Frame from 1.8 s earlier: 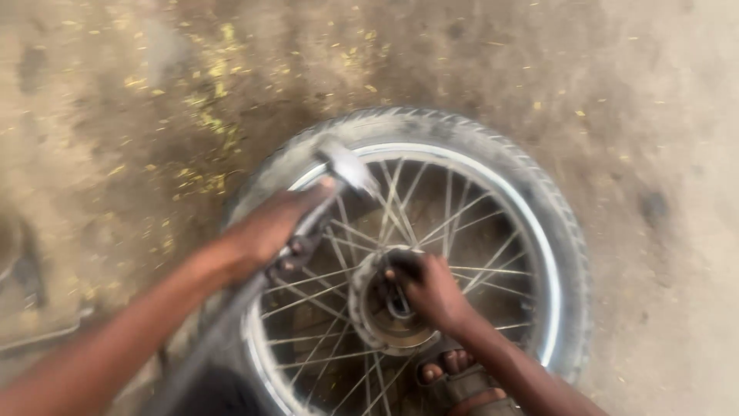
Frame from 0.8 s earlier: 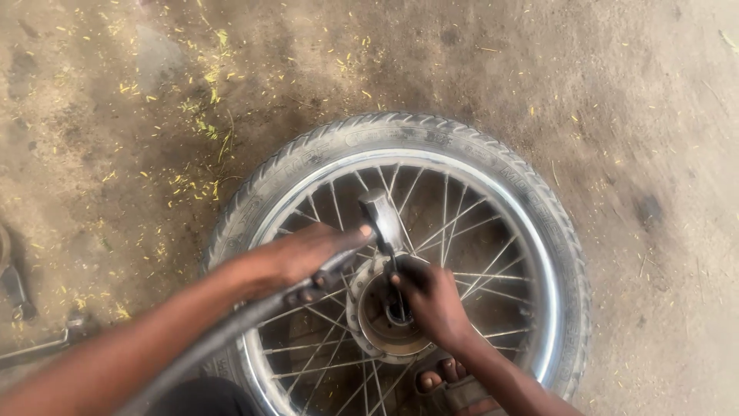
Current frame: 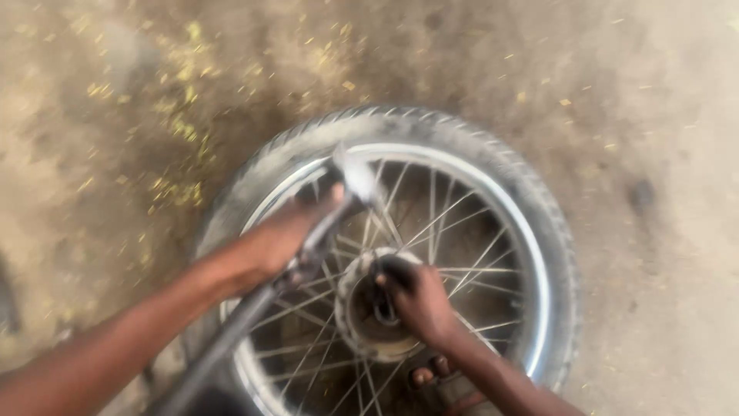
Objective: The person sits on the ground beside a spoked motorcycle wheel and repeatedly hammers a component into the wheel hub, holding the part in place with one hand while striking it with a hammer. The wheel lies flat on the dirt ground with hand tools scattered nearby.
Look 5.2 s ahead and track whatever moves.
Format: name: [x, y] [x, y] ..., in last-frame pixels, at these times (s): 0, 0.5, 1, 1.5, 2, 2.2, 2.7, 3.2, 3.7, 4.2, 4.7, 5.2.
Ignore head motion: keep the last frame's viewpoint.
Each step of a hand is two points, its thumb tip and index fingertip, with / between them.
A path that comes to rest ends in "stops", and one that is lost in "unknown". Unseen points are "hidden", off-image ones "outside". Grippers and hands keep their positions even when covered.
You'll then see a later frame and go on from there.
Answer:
long-handled steel hammer: [357, 179] [341, 174] [347, 210] [353, 217] [378, 194] [386, 218] [381, 217] [350, 187] [368, 228] [410, 162] [399, 195] [391, 172]
thin metal punch: [382, 289] [377, 287] [385, 277] [385, 274] [387, 279] [386, 279] [384, 282] [386, 289] [389, 279] stops
left hand: [341, 203]/[320, 253] [334, 198]/[322, 240] [334, 225]/[304, 279] [339, 233]/[323, 276] [363, 205]/[330, 250] [371, 217]/[349, 245] [375, 197]/[330, 255] [343, 199]/[312, 255] [351, 244]/[314, 292] [394, 193]/[339, 233] [385, 205]/[334, 247] [380, 190]/[336, 242]

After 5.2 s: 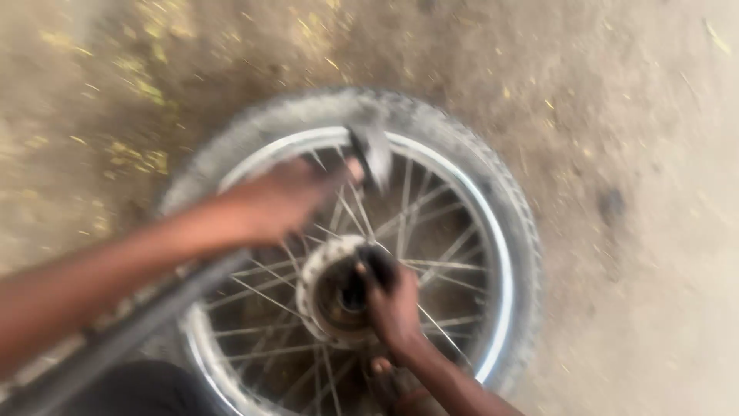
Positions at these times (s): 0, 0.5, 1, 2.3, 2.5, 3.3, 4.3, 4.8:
long-handled steel hammer: [368, 156] [369, 171] [358, 185] [282, 197] [298, 201] [408, 164] [398, 207] [387, 196]
left hand: [356, 174]/[307, 227] [355, 185]/[305, 227] [344, 198]/[312, 248] [261, 223]/[275, 272] [279, 222]/[286, 273] [398, 193]/[336, 228] [383, 211]/[316, 232] [379, 204]/[313, 231]
right hand: [358, 267]/[357, 256] [359, 267]/[360, 251] [356, 267]/[357, 253] [378, 266]/[371, 262] [374, 267]/[368, 261] [363, 273]/[364, 257] [364, 267]/[365, 254] [366, 264]/[364, 250]

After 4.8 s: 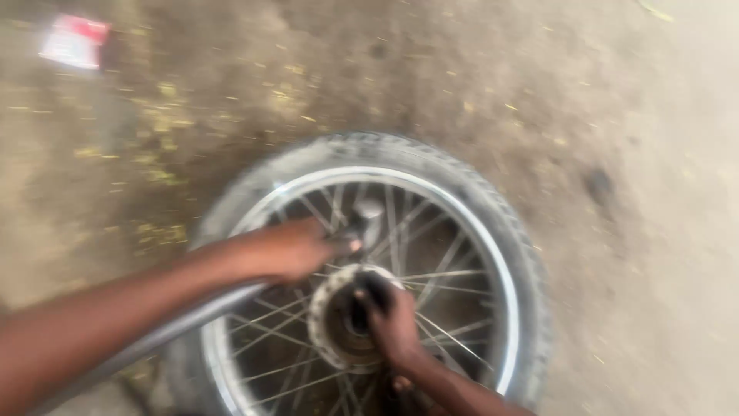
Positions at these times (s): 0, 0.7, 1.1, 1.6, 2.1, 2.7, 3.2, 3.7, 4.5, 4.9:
long-handled steel hammer: [366, 223] [132, 317] [160, 320] outside [214, 376] [218, 262] [213, 249] [213, 249] [210, 245] [207, 247]
thin metal punch: [359, 294] hidden hidden hidden [459, 230] [391, 281] [379, 284] [373, 291] [371, 289] [366, 292]
left hand: [358, 232]/[303, 267] [156, 349]/[134, 330] [184, 352]/[171, 355] outside unknown
right hand: [363, 294]/[361, 280] [519, 344]/[568, 320] [512, 365]/[561, 348] [514, 255]/[537, 216] [468, 224]/[459, 211] [392, 279]/[388, 268] [379, 287]/[371, 282] [376, 289]/[366, 285] [372, 286]/[368, 287] [365, 293]/[364, 297]

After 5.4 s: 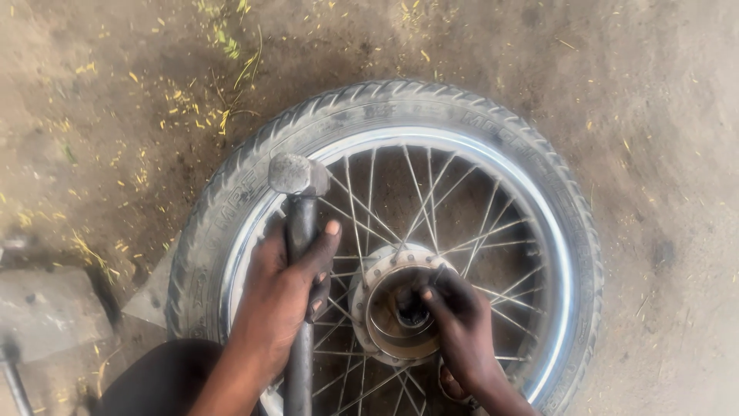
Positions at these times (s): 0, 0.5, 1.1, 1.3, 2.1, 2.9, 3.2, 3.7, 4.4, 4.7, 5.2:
long-handled steel hammer: [298, 178] [407, 174] [447, 228] [438, 227] [388, 182] [455, 190] [463, 191] [460, 196] [392, 179] [384, 178] [467, 186]
thin metal punch: [425, 289] [415, 281] [412, 287] [404, 284] [417, 265] [409, 273] [409, 276] [411, 274] [414, 264] [415, 264] [408, 270]
left hand: [336, 229]/[324, 247] [396, 213]/[375, 255] [437, 236]/[370, 264] [436, 227]/[387, 257] [377, 204]/[378, 254] [450, 198]/[395, 235] [451, 209]/[399, 241] [442, 211]/[389, 238] [383, 202]/[377, 254] [376, 199]/[375, 251] [455, 196]/[407, 228]
right hand: [425, 292]/[418, 285] [414, 285]/[406, 271] [410, 286]/[406, 276] [407, 285]/[404, 271] [416, 271]/[411, 259] [407, 275]/[403, 268] [406, 278]/[403, 267] [404, 277]/[400, 270] [413, 266]/[406, 258] [411, 268]/[403, 259] [406, 270]/[401, 261]

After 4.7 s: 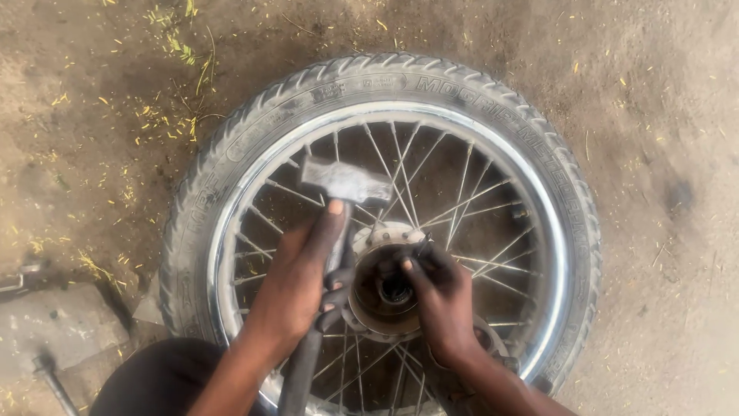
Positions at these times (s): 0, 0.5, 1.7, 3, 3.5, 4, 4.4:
long-handled steel hammer: [344, 183] [439, 179] [438, 166] [421, 185] [473, 136] [469, 171] [454, 200]
thin metal punch: [410, 260] [404, 266] [395, 268] [410, 260] [409, 265] stops
left hand: [333, 208]/[347, 259] [424, 191]/[380, 230] [426, 192]/[397, 216] [403, 212]/[381, 262] [460, 183]/[414, 217] [441, 217]/[403, 245] [425, 228]/[382, 256]

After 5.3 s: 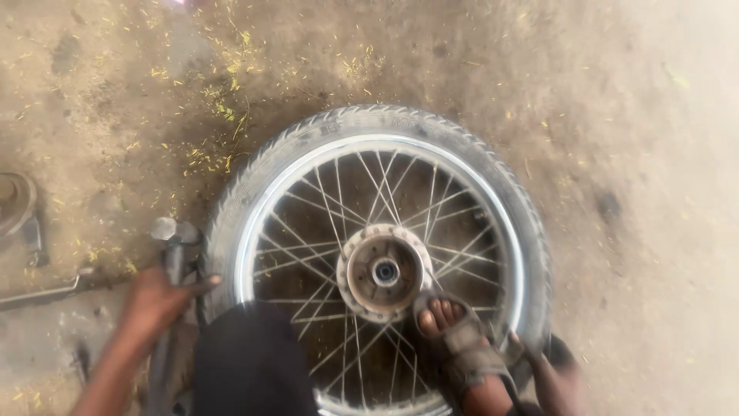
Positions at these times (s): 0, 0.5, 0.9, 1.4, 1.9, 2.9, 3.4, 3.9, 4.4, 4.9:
long-handled steel hammer: [173, 236] [202, 320] [220, 281] [244, 230] [281, 245] [284, 252] [287, 245] [298, 215] [363, 149] [379, 178]
thin metal punch: hidden hidden hidden [414, 238] [410, 252] [405, 255] [401, 249] [389, 244] [386, 248] [381, 245]
left hand: [214, 278]/[182, 282] [249, 351]/[212, 354] unknown
right hand: [523, 344]/[537, 334] [546, 272]/[552, 271] [538, 225]/[540, 213] [415, 237]/[410, 233] [410, 252]/[407, 249] [408, 255]/[405, 250] [398, 252]/[400, 248] [386, 239]/[388, 231] [386, 242]/[381, 238] [389, 247]/[380, 240]

